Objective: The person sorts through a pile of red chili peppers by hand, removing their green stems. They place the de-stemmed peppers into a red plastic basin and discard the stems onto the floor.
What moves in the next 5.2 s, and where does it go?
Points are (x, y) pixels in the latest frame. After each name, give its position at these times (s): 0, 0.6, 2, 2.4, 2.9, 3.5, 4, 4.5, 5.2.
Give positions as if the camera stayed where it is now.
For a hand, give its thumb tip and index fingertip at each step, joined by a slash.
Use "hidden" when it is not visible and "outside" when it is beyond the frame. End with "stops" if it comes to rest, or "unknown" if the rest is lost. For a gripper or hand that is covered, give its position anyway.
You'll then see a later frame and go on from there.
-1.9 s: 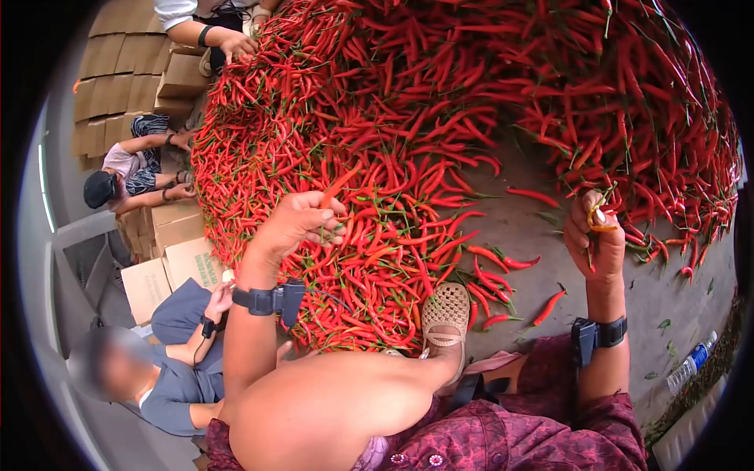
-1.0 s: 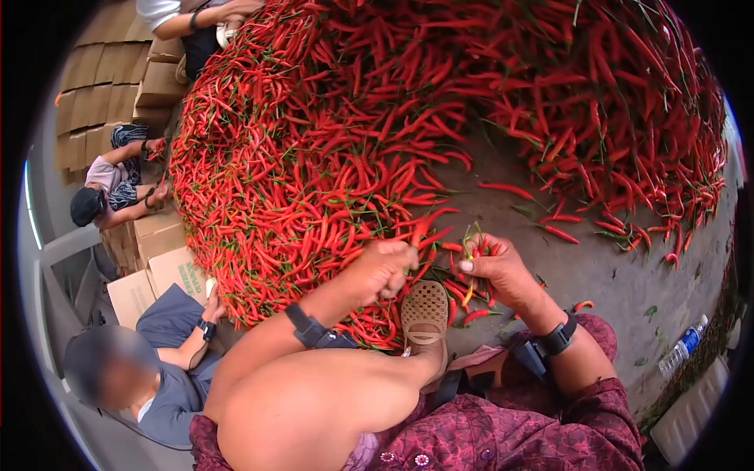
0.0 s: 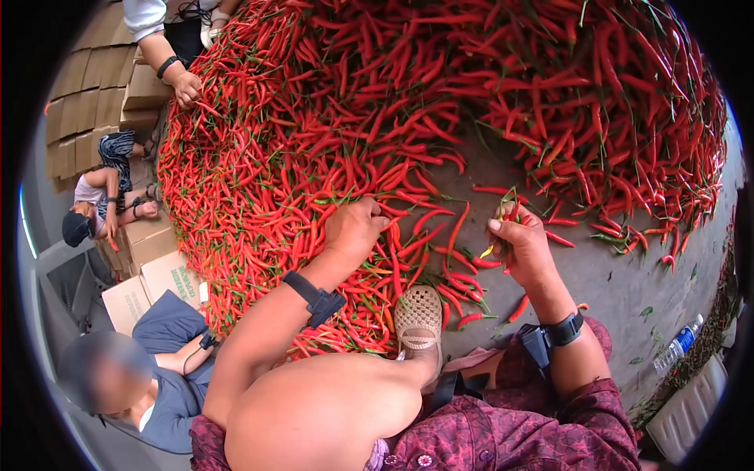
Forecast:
small bunch of chili peppers and stems: (504, 219) (510, 218) (538, 231) (527, 219) (533, 222) (534, 227) (525, 216) (521, 216) (464, 334)
left hand: (384, 217)/(375, 208) (390, 200)/(378, 197) (479, 373)/(495, 337) (410, 192)/(424, 146) (327, 218)/(309, 190) (288, 148)/(273, 123) (335, 165)/(326, 103) (326, 196)/(317, 150) (310, 282)/(303, 253)
right hand: (491, 221)/(499, 215) (496, 217)/(503, 211) (544, 222)/(534, 212) (530, 221)/(520, 210) (534, 217)/(527, 209) (542, 223)/(530, 210) (528, 209)/(518, 202) (528, 211)/(515, 199) (450, 348)/(442, 334)

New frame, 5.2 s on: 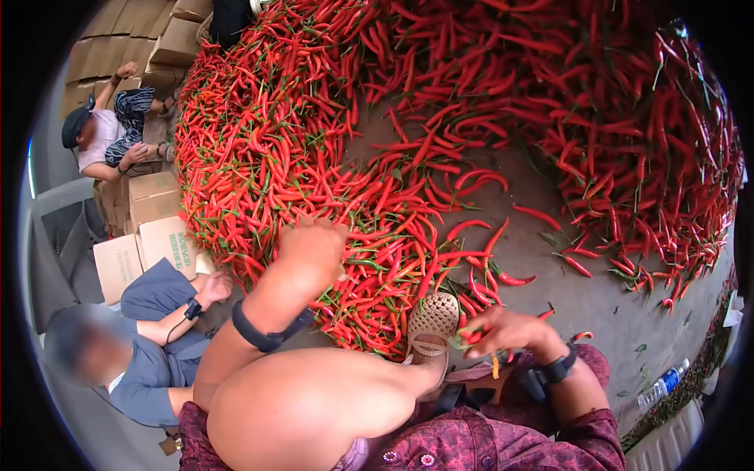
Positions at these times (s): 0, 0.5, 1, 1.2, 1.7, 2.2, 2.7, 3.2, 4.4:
small bunch of chili peppers and stems: (485, 346) (488, 302) (515, 289) (522, 272) (573, 283) (568, 252) (543, 246) (543, 250) (572, 314)
left hand: (338, 273)/(335, 241) (372, 315)/(374, 297) (371, 178)/(364, 171) (366, 184)/(361, 180) (505, 264)/(538, 237) (365, 192)/(347, 172) (495, 119)/(509, 53) (489, 145)/(512, 100) (376, 154)/(385, 129)
right hand: (471, 358)/(463, 344) (479, 317)/(477, 304) (502, 294)/(507, 290) (507, 277)/(511, 271) (568, 283)/(573, 278) (558, 251)/(563, 246) (531, 251)/(534, 246) (533, 252)/(536, 245) (585, 301)/(571, 294)

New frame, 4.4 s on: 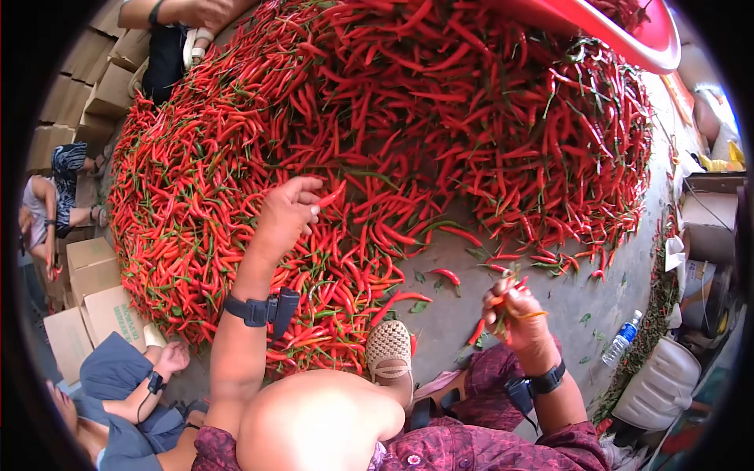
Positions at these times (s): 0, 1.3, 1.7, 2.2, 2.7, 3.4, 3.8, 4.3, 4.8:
left hand: (317, 210)/(321, 187) (404, 289)/(409, 278) (390, 293)/(392, 289) (413, 317)/(429, 306) (465, 340)/(493, 336) (441, 321)/(459, 308) (511, 428)/(528, 409) (497, 437)/(494, 439) (466, 423)/(463, 424)
right hand: (514, 291)/(501, 289) (564, 333)/(564, 330) (519, 408)/(515, 411) (518, 413)/(530, 412) outside outside (522, 416)/(525, 408) (527, 431)/(531, 432) (516, 405)/(516, 399)

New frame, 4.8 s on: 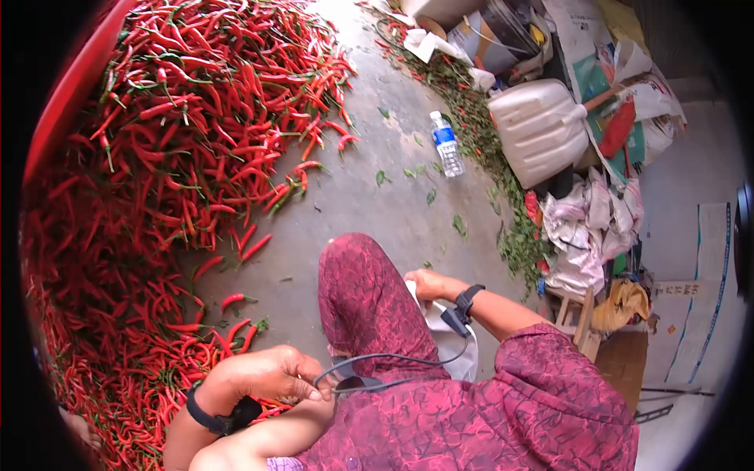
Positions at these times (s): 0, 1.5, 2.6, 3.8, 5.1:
white sack: (448, 336) (420, 230) stops
left hand: (318, 400)/(328, 398) (413, 253)/(403, 244) (159, 257)/(151, 258) unknown
right hand: (410, 299)/(407, 294) (405, 185)/(414, 154) (409, 180)/(413, 153) unknown

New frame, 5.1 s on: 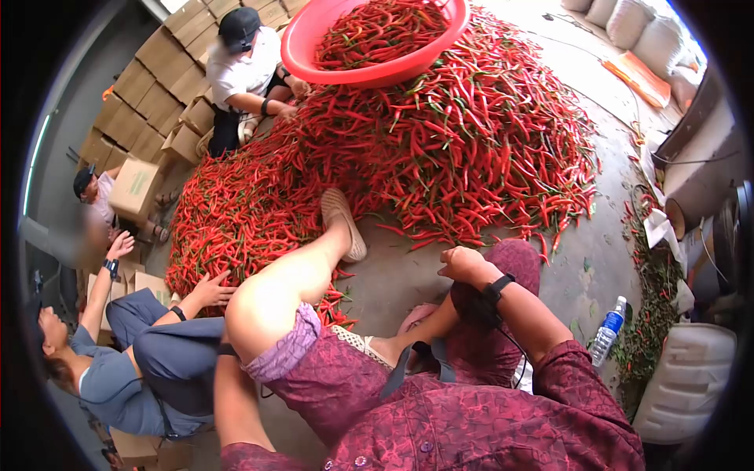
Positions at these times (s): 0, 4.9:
left hand: (257, 296)/(259, 286) (255, 421)/(254, 429)
right hand: (440, 274)/(446, 263) (525, 392)/(527, 400)

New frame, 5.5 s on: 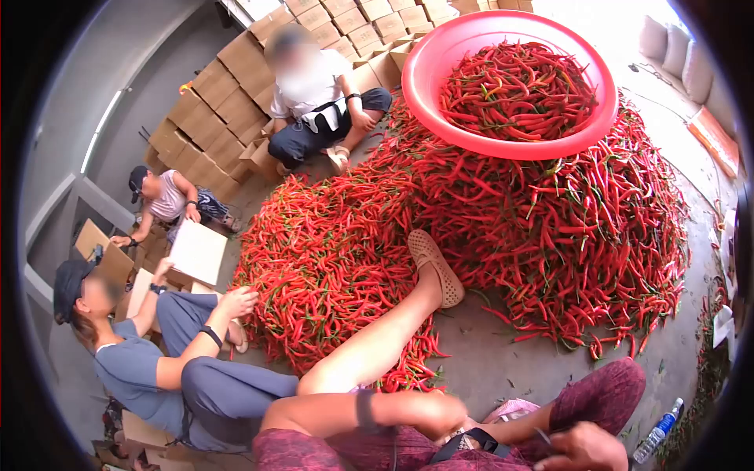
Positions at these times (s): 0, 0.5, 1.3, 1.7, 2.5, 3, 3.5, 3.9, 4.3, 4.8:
large handful of red chili peppers: hidden (556, 207) (548, 224) (551, 234) (506, 338) (503, 348) stops
left hand: (442, 440)/(443, 430) (388, 266)/(395, 266) (540, 243)/(527, 202) (547, 259)/(525, 222) (478, 366)/(472, 342) (458, 354)/(444, 335) (453, 376)/(452, 372) (437, 346)/(433, 340) (392, 338)/(393, 324) (396, 355)/(393, 337)
right hand: (546, 455)/(551, 449) (586, 161)/(594, 155) (562, 205)/(576, 178) (565, 246)/(580, 217) (539, 357)/(540, 334) (561, 347)/(569, 313) (560, 350)/(583, 327) (464, 409)/(458, 391) (561, 332)/(563, 323) (495, 351)/(510, 323)

